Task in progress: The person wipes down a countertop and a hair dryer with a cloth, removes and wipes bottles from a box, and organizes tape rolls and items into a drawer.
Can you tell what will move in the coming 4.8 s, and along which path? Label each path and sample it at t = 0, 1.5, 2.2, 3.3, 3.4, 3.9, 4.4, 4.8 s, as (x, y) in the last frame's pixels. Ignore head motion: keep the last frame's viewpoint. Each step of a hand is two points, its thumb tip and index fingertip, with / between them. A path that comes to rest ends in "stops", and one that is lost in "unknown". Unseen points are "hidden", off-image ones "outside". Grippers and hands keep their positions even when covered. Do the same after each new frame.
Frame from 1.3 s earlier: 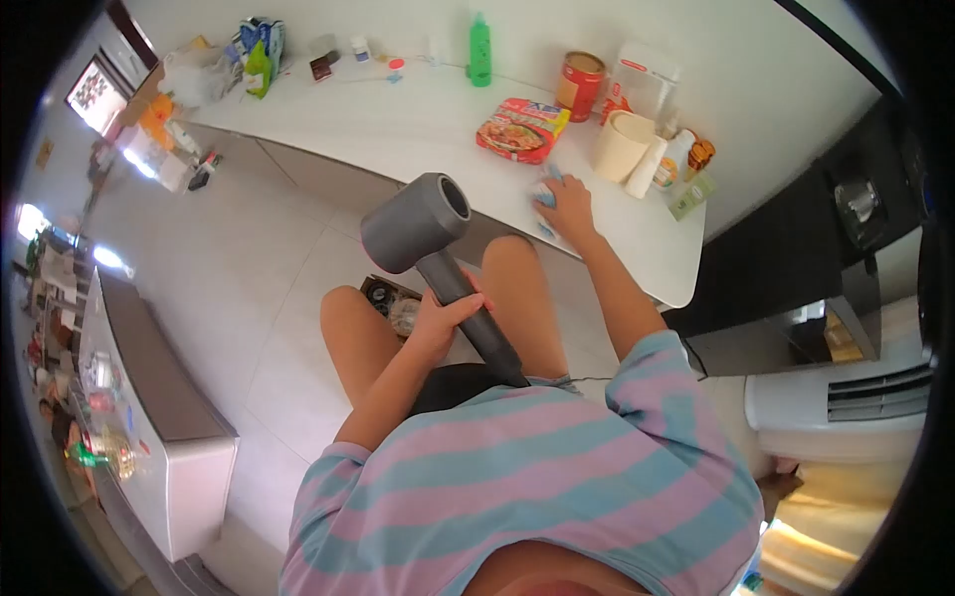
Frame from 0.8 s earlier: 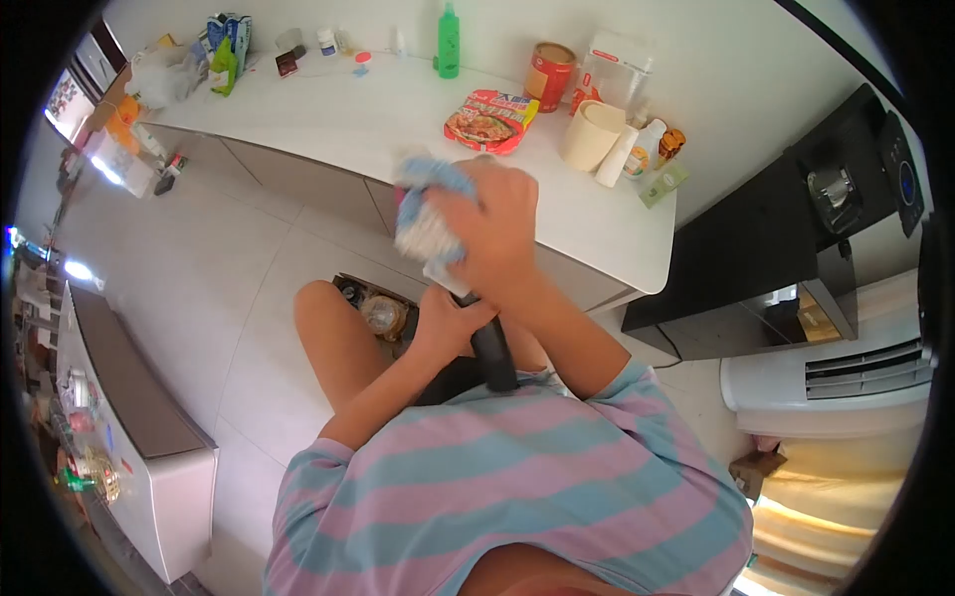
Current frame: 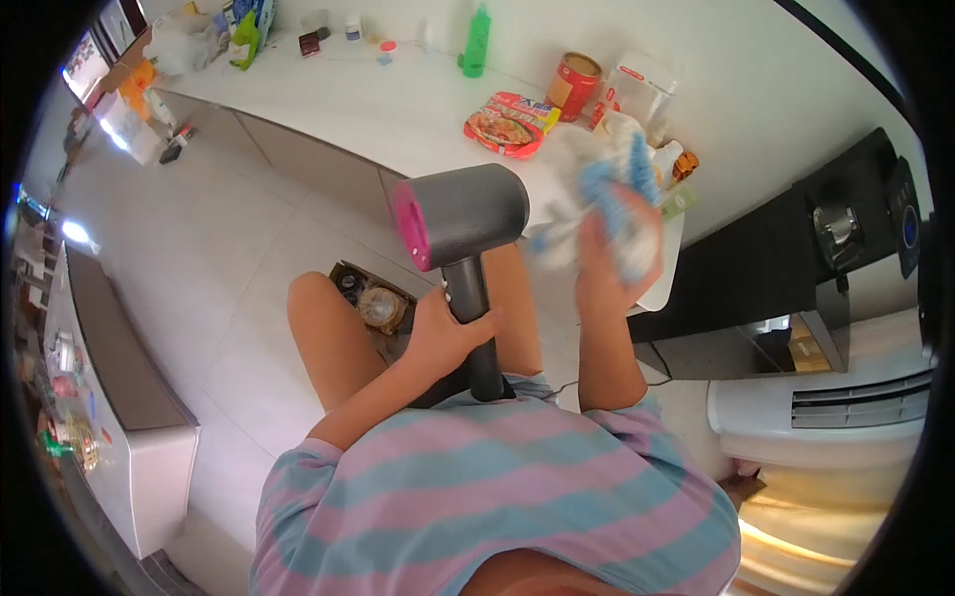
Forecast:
grey and pink hair dryer: (460, 238) (413, 249) (469, 251) (479, 262) (477, 258) (494, 252) (508, 262) (483, 307)
blue and white cloth: (600, 194) (479, 275) (529, 290) (499, 176) (538, 178) (578, 224) (586, 216) (497, 273)
left hand: (498, 319)/(482, 298) (455, 310)/(466, 293) (490, 300)/(492, 292) (513, 330)/(475, 276) (510, 324)/(467, 270) (520, 326)/(474, 254) (543, 331)/(510, 268) (520, 326)/(506, 282)
right hand: (575, 218)/(594, 189) (463, 281)/(473, 243) (498, 306)/(510, 258) (496, 206)/(503, 160) (521, 204)/(526, 163) (538, 255)/(553, 210) (561, 224)/(559, 206) (508, 284)/(513, 261)

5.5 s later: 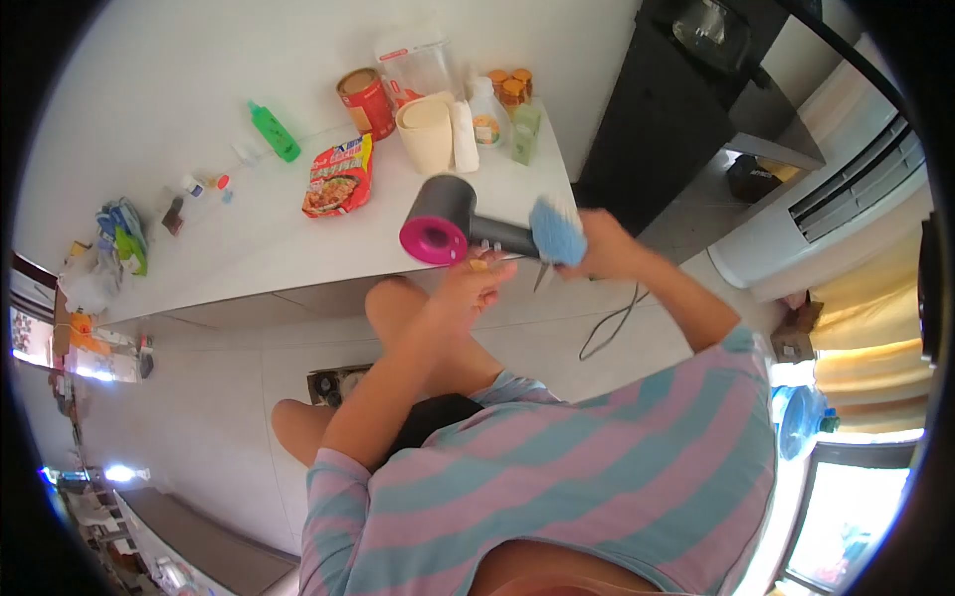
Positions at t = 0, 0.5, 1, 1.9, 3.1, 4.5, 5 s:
grey and pink hair dryer: (460, 226) (462, 202) stops
blue and white cloth: (555, 234) (532, 188) (583, 181) (330, 353) (424, 395) (402, 409) (391, 393)
open cardboard box: (340, 386) (340, 386) (340, 386) (346, 390) (378, 406) (367, 417) (367, 417)
yellowish tape roll: (357, 391) (357, 391) (357, 391) (357, 391) (357, 391) (368, 371) (362, 350)
yellowish tape roll: hidden hidden hidden hidden hidden (393, 424) (363, 453)
left hand: (510, 269)/(501, 237) (454, 273)/(452, 265) (310, 333)/(317, 327) (353, 403)/(366, 410) (372, 427)/(375, 429) (376, 433)/(373, 433) (335, 450)/(337, 455)
right hand: (564, 273)/(554, 233) (549, 216)/(537, 183) (581, 199)/(591, 174) (318, 349)/(326, 334) (394, 395)/(400, 389) (376, 378)/(377, 375) (372, 359)/(373, 359)

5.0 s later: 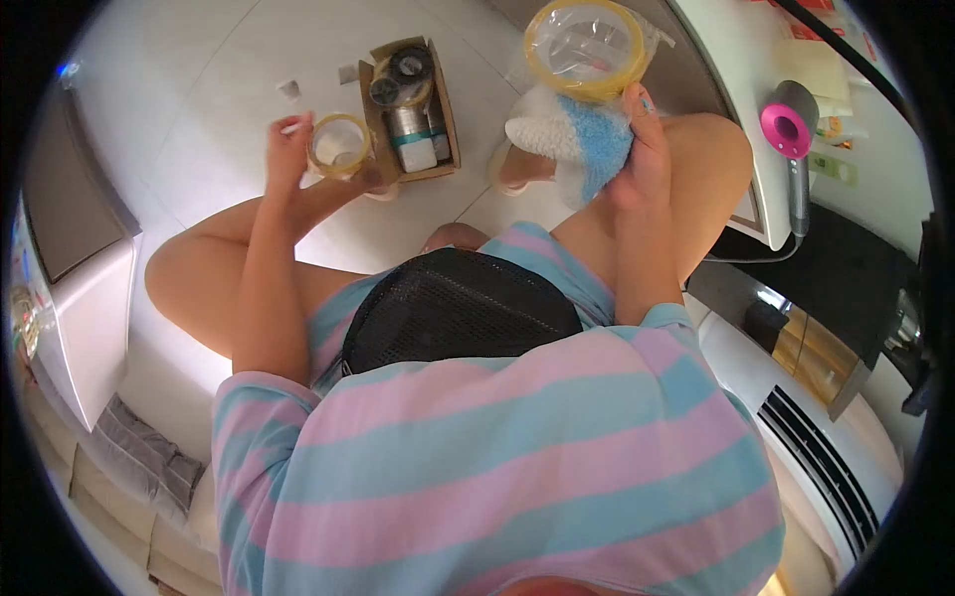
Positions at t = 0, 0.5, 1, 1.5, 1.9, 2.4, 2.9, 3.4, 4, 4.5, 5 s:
blue and white cloth: (575, 139) (552, 145) (531, 151) (527, 152) (537, 136) (591, 109) outside (851, 146) (758, 72) (704, 47) outside
yellowish tape roll: (586, 49) (555, 62) (527, 75) (519, 79) (526, 66) (570, 43) outside (590, 1) (506, 55) stops
yellowish tape roll: (339, 146) (311, 148) (344, 122) stops
yellowish tape roll: (403, 80) (403, 80) (403, 80) (413, 79) (414, 76) (417, 59) outside hidden outside outside (731, 6)
black ridged plastic ring: (410, 66) (410, 66) (410, 66) (413, 68) (411, 66) (392, 53) outside hidden hidden outside outside
left hand: (309, 113)/(301, 121) (351, 100)/(342, 113) (399, 111)/(407, 49) (422, 113)/(404, 53) (422, 107)/(398, 47) (407, 51)/(403, 55) unknown
right hand: (634, 87)/(613, 81) (597, 90)/(590, 88) (565, 90)/(562, 89) (565, 96)/(559, 92) (562, 99)/(563, 88) (605, 91)/(621, 75) outside unknown

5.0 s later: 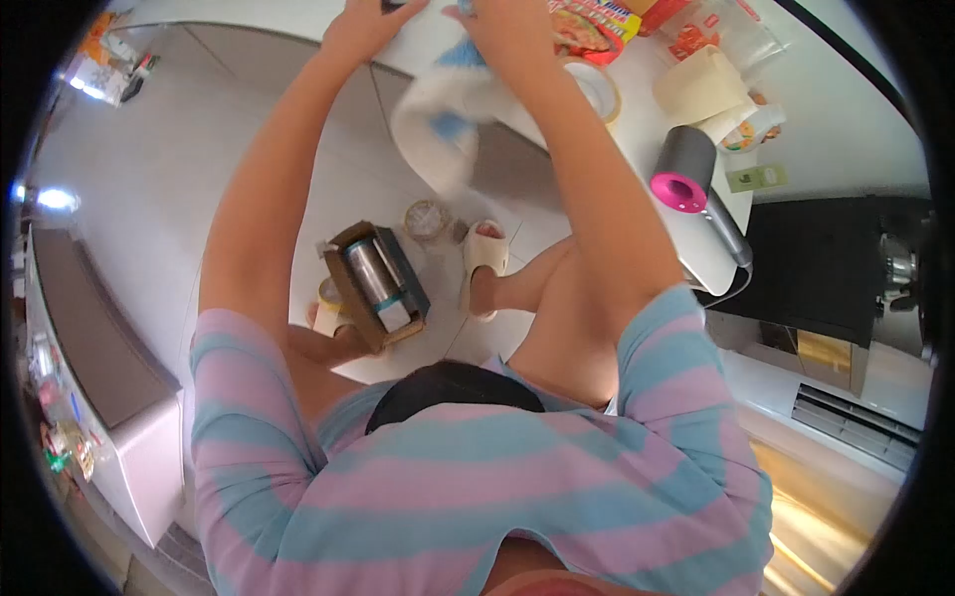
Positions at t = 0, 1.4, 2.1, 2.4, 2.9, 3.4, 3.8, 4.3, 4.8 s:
blue and white cloth: (448, 119) (552, 193) (519, 184) (509, 195) (557, 208) (506, 251) (576, 220) (613, 221) (568, 222)
yellowish tape roll: (427, 222) (427, 222) (427, 222) (446, 240) (453, 255) (339, 399) (382, 129) (483, 50) (483, 50)
left hand: (417, 35)/outside (321, 75)/(307, 67) (425, 248)/(412, 237) (452, 233)/(435, 235) (439, 262)/(414, 238) (390, 336)/(400, 375) (381, 144)/(373, 117) (478, 63)/(477, 44) (457, 226)/(453, 212)
right hand: outside (578, 199)/(579, 134) (539, 194)/(542, 131) (525, 201)/(526, 137) (550, 248)/(591, 157) (506, 235)/(506, 176) (639, 178)/(609, 160) (671, 186)/(642, 168) (633, 184)/(599, 179)

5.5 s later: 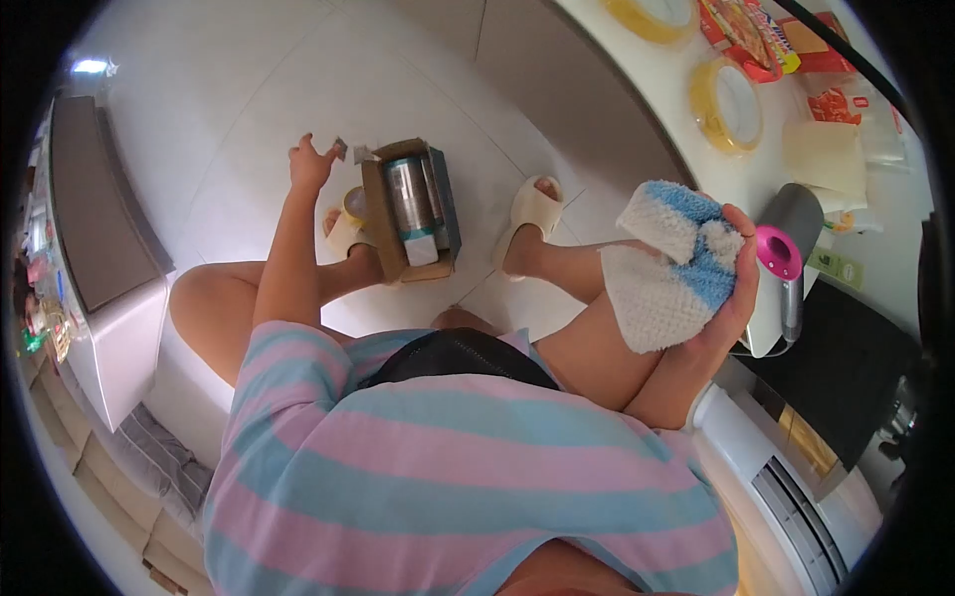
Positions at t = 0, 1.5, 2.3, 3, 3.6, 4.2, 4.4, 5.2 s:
blue and white cloth: (671, 264) (584, 280) (495, 349) (427, 307) (377, 320) (358, 325) (378, 356) (408, 374)
silver and teal shampoo bottle: (410, 206) (314, 220) (339, 270) outside (359, 5) (318, 21) (301, 12) (315, 21)
left hand: (326, 142)/(313, 135) (207, 253)/(397, 175) (239, 219)/(376, 280) outside outside (141, 23)/outside unknown
right hand: (756, 250)/(728, 209) (618, 225)/(606, 200) (459, 304)/(507, 168) (363, 259)/(530, 80) (337, 281)/(512, 82) (337, 286)/(485, 101) (496, 327)/(441, 97) (558, 147)/(334, 183)

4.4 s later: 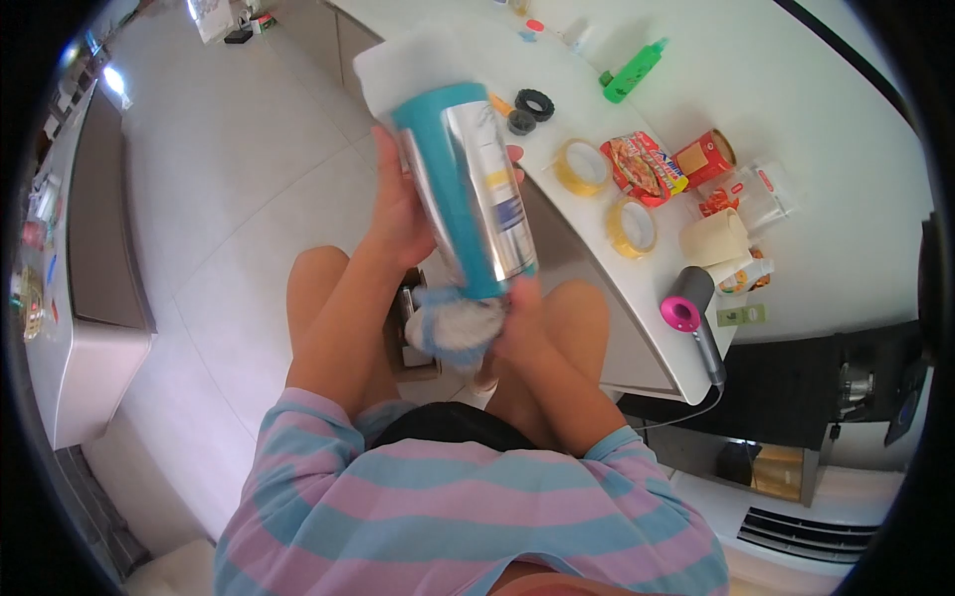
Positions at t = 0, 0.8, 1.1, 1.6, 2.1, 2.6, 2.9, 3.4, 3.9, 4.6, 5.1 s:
blue and white cloth: (455, 325) (457, 353) (459, 353) (466, 354) (466, 355) (465, 353) (466, 353) (466, 353) (465, 353) (467, 350) (474, 333)
left hand: (365, 127)/(489, 124) (368, 125)/(476, 127) (361, 127)/(480, 132) (389, 128)/(471, 135) unknown
right hand: (522, 275)/(488, 222) (531, 241)/(440, 248) (530, 245)/(440, 252) (542, 237)/(441, 254) (540, 237)/(442, 258) (537, 233)/(440, 255) (537, 234)/(439, 255) (538, 238)/(445, 243) (535, 237)/(444, 258) (536, 236)/(444, 245) (540, 229)/(464, 232)

